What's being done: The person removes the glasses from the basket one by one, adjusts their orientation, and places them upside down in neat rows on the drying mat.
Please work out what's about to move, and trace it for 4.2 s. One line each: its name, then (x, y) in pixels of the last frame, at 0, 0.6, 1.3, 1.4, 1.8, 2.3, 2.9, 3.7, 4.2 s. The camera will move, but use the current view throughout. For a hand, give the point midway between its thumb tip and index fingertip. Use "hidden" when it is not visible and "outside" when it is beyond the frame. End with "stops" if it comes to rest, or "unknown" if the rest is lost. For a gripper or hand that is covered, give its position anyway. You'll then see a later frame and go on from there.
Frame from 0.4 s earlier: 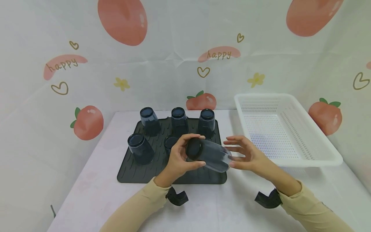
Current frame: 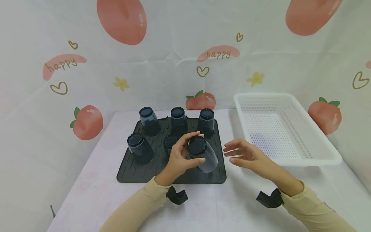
dark blue translucent glass: (203, 153) (202, 150) (206, 148) stops
left hand: (200, 146) (202, 143) (208, 142) (209, 141) (210, 140) stops
right hand: (227, 155) (220, 171) (218, 183) stops

